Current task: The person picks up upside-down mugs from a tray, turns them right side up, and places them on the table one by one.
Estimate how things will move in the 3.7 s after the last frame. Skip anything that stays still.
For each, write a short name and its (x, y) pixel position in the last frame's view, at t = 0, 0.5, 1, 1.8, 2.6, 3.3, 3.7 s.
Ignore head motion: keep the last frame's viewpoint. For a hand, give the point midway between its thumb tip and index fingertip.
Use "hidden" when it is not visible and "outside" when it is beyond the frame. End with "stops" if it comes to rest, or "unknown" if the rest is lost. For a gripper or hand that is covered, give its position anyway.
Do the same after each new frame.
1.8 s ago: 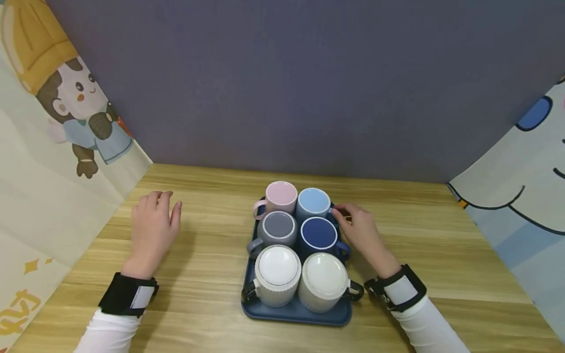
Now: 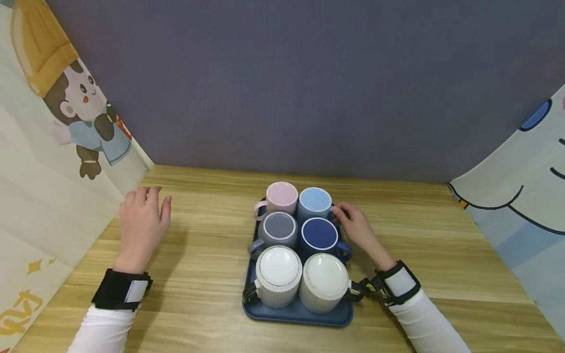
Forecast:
light blue mug: (314, 203) (319, 200) (328, 194) (335, 185) (339, 177) (336, 161) (333, 157)
left hand: (162, 194) (177, 189) (196, 183) (228, 177) (257, 176) (283, 174) (298, 180)
right hand: (337, 211) (343, 205) (354, 198) (364, 190) (369, 185) (365, 170) (363, 168)

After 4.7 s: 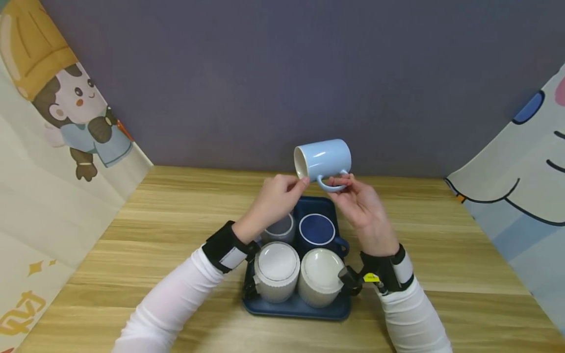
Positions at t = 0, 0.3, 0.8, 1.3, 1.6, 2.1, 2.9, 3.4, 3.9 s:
light blue mug: (323, 160) (319, 157) (313, 165) (309, 171) (305, 173) (308, 161) (313, 144) (314, 132) (298, 138)
left hand: (308, 190) (312, 185) (308, 185) (303, 188) (298, 192) (301, 180) (307, 157) (308, 140) (291, 147)
right hand: (352, 174) (347, 172) (338, 182) (329, 189) (322, 194) (321, 183) (322, 168) (321, 156) (319, 166)

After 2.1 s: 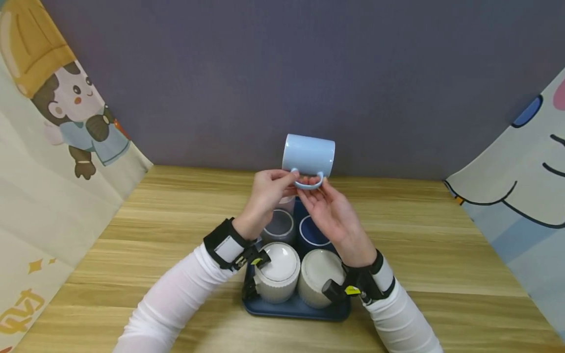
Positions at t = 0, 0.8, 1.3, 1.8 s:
light blue mug: (309, 156) (313, 139) (314, 128) (298, 133)
left hand: (302, 174) (307, 151) (308, 136) (292, 143)
right hand: (322, 176) (322, 163) (321, 151) (319, 161)

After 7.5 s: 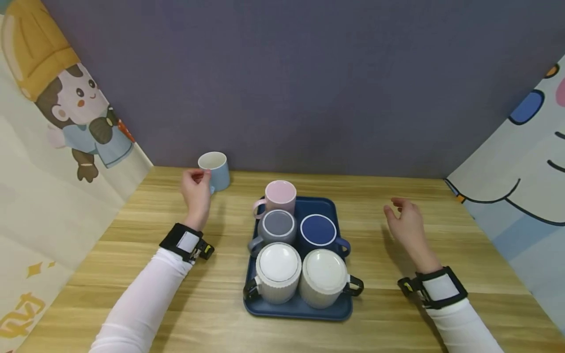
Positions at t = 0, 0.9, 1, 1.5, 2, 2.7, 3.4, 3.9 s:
left hand: (205, 171) (242, 182) (245, 184) (259, 195) (265, 201) (261, 212) (262, 212) (259, 206)
right hand: (396, 203) (382, 202) (381, 202) (374, 201) (368, 201) (362, 213) stops

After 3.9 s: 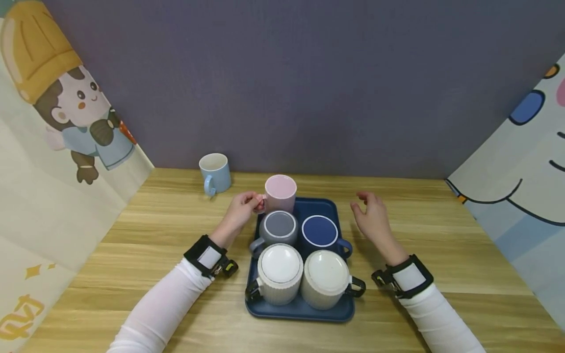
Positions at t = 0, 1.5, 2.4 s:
pink mug: (280, 193) (278, 156) (288, 151)
left hand: (263, 200) (258, 165) (267, 159)
right hand: (360, 199) (359, 185) (341, 177)

